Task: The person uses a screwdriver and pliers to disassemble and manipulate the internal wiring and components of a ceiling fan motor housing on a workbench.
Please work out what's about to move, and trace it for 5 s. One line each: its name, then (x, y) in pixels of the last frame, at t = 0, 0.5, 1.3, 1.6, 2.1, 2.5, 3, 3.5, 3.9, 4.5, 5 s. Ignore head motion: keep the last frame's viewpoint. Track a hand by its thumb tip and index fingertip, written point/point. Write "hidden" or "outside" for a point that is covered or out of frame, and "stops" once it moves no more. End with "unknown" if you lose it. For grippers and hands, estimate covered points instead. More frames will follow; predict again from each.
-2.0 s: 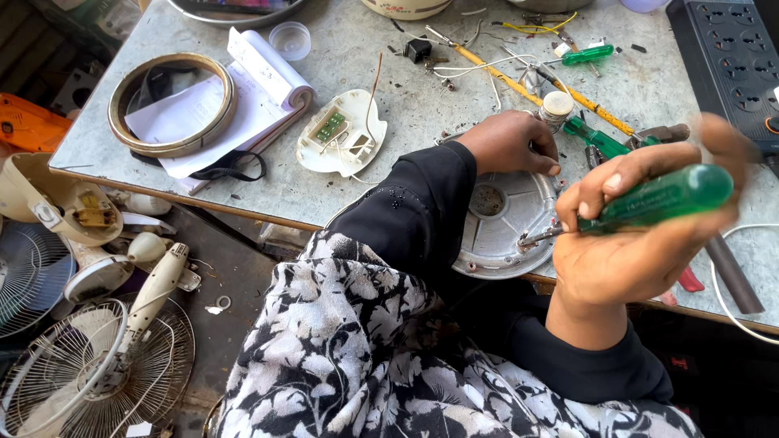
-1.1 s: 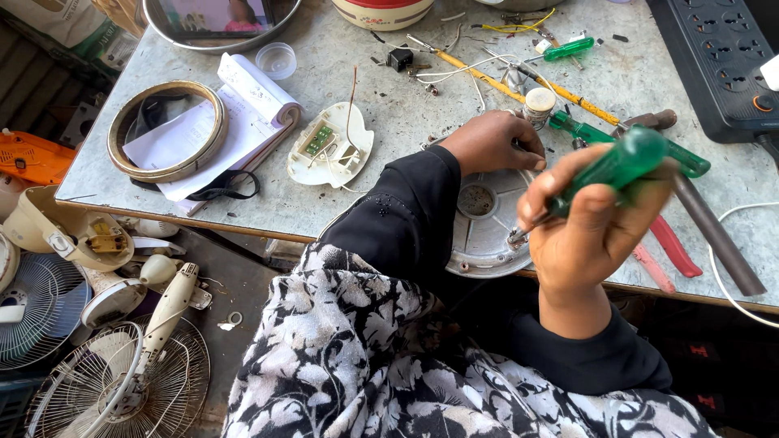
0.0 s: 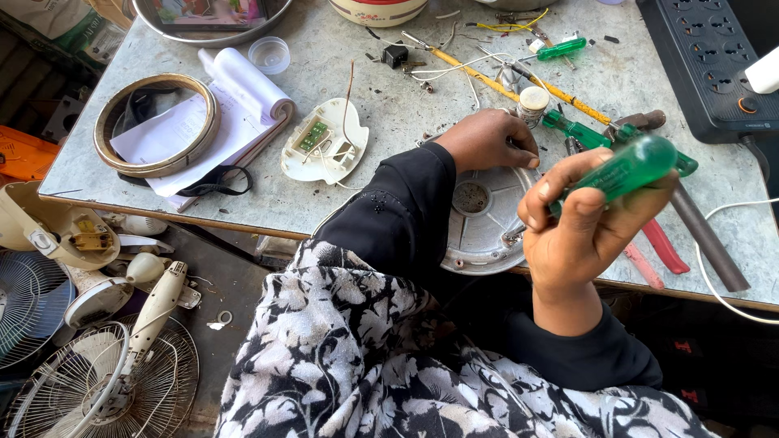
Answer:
large green-handled screwdriver: (602, 180) (590, 172) (596, 187) (616, 195) (585, 175) (574, 172) (581, 190) (574, 170) (571, 182) (568, 198) (570, 178)
left hand: (532, 167)/(533, 155) (528, 162)/(534, 148) (540, 147)/(541, 140) (541, 144)/(541, 135) (533, 164)/(537, 155) (529, 165)/(538, 156) (531, 165)/(536, 155) (528, 165)/(535, 148) (528, 164)/(535, 153) stops
right hand: (616, 207)/(586, 153) (614, 200)/(581, 150) (604, 214)/(583, 155) (620, 215)/(615, 157) (622, 197)/(656, 106) (592, 186)/(638, 112) (597, 187)/(656, 127) (584, 180)/(623, 119) (583, 201)/(628, 144) (583, 226)/(610, 162) (572, 190)/(619, 136)

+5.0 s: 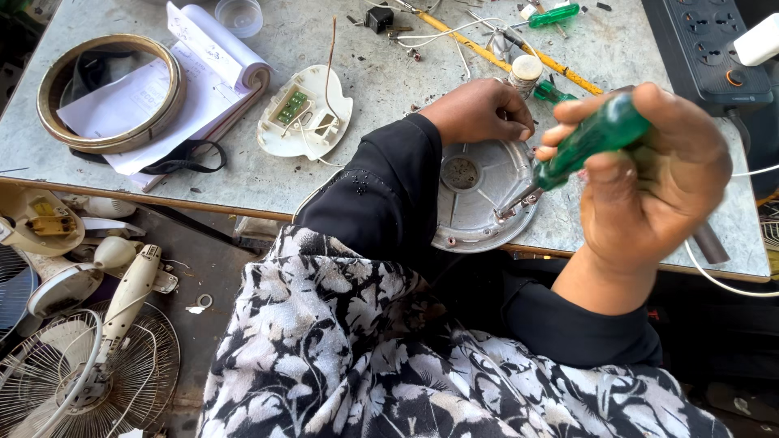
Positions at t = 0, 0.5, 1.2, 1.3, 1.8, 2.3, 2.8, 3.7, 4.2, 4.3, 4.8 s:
large green-handled screwdriver: (578, 148) (619, 147) (589, 142) (613, 150) (603, 128) (697, 161) (591, 202) (563, 207) (564, 207) (562, 205) (559, 203)
left hand: (524, 137)/(529, 128) (524, 136)/(529, 127) (521, 136)/(526, 125) (524, 136)/(529, 126) (522, 135)/(530, 124) (523, 134)/(531, 126) (517, 193)/(516, 181) (531, 249)/(536, 214) (526, 237)/(520, 221) (522, 229)/(515, 215) (518, 231)/(515, 219)
right hand: (581, 161)/(636, 100) (629, 151)/(716, 106) (635, 105)/(577, 103) (674, 140)/(635, 98) (651, 143)/(623, 85) (772, 190)/(697, 90) (564, 203)/(579, 175) (549, 217)/(563, 186) stops

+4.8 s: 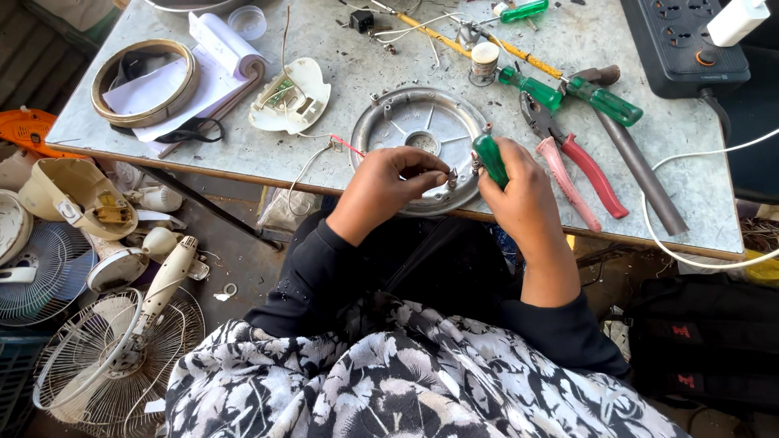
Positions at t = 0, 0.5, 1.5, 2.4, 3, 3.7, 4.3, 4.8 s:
large green-handled screwdriver: (491, 159) (488, 161) (482, 156) (538, 144) (587, 166) (576, 159) (559, 144) (524, 142)
left hand: (443, 178)/(445, 171) (449, 87)/(433, 40) (441, 174)/(451, 156) (431, 181)/(434, 160) unknown
right hand: (482, 170)/(493, 141) (481, 169)/(491, 137) (479, 167)/(491, 137) (509, 155)/(517, 119) (614, 132)/(644, 118) (667, 119)/(630, 131) (658, 96)/(601, 105) (613, 109)/(571, 108)

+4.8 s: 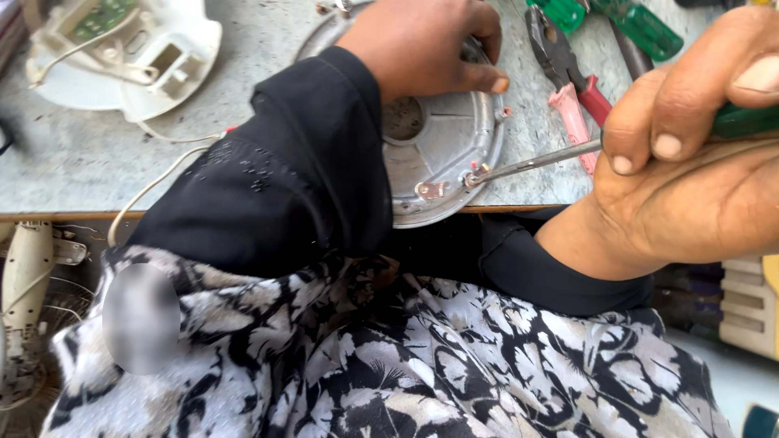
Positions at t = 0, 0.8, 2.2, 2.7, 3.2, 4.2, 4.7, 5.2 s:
large green-handled screwdriver: (615, 142) (610, 230) (550, 167) (663, 249) (573, 261) (598, 243) (701, 208) (638, 143)
left hand: (497, 90)/(484, 53) (494, 69)/(487, 52) (467, 45)/(491, 42) (469, 44)/(489, 44) (474, 47)/(485, 50) (470, 43)/(481, 51) (487, 49)/(472, 14) (493, 68)/(471, 12)
right hand: outside/(727, 104) (774, 215)/(726, 234) (775, 238)/(732, 260) outside/(746, 288) (749, 310)/(716, 327) (756, 276)/(724, 301) outside outside/(760, 149)

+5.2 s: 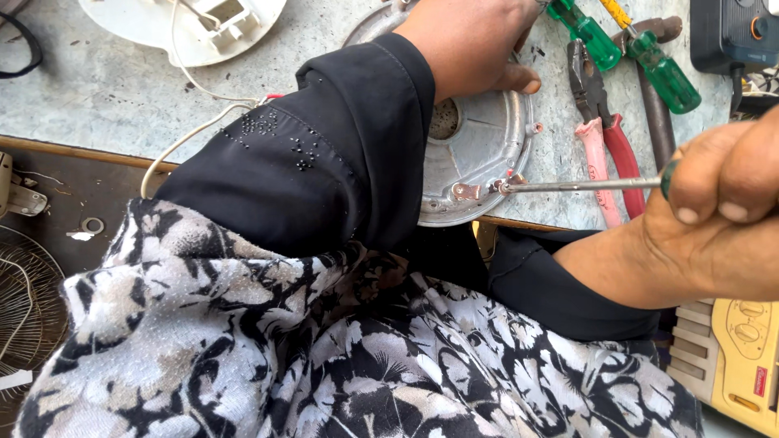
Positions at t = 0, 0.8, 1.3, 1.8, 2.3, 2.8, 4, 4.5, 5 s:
large green-handled screwdriver: (660, 181) (657, 159) (677, 202) (647, 185) (648, 174) (656, 161) (674, 156) (636, 182) (671, 206)
round metal housing plate: (441, 117) (441, 121) (437, 120) (437, 112) (438, 104) (438, 103) (448, 92) (456, 90) (458, 93)
left hand: (529, 89)/(517, 33) (537, 93)/(540, 16) (550, 77)/(532, 33) unknown
right hand: outside/(771, 202) outside/(774, 178) outside/(768, 236) outside/(777, 224) outside outside outside outside outside

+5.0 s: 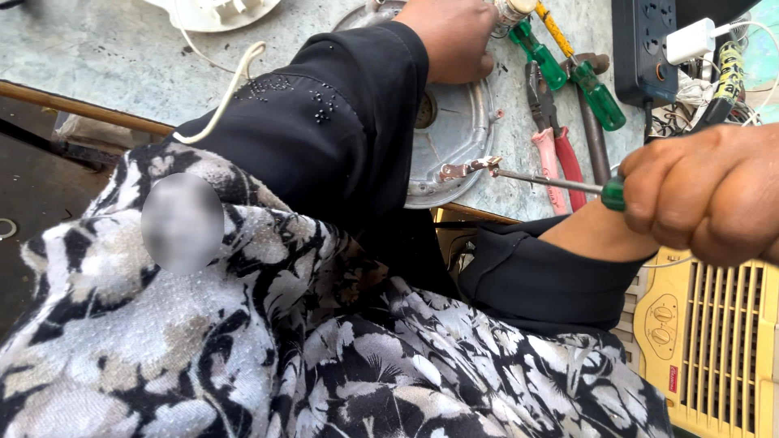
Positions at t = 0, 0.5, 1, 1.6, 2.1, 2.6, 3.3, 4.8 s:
large green-handled screwdriver: (611, 192) (641, 163) (635, 150) (629, 204) (644, 169) (600, 188) (642, 164) (631, 150)
left hand: (482, 59)/(479, 27) (483, 62)/(471, 27) (487, 58)/(473, 29) (497, 79)/(481, 46) (494, 65)/(478, 28) (484, 63)/(473, 33) (483, 61)/(465, 35) (478, 39)/(467, 18)
right hand: (741, 253)/(751, 228) outside/(774, 171) outside/(774, 156) outside outside outside/(727, 213) outside outside

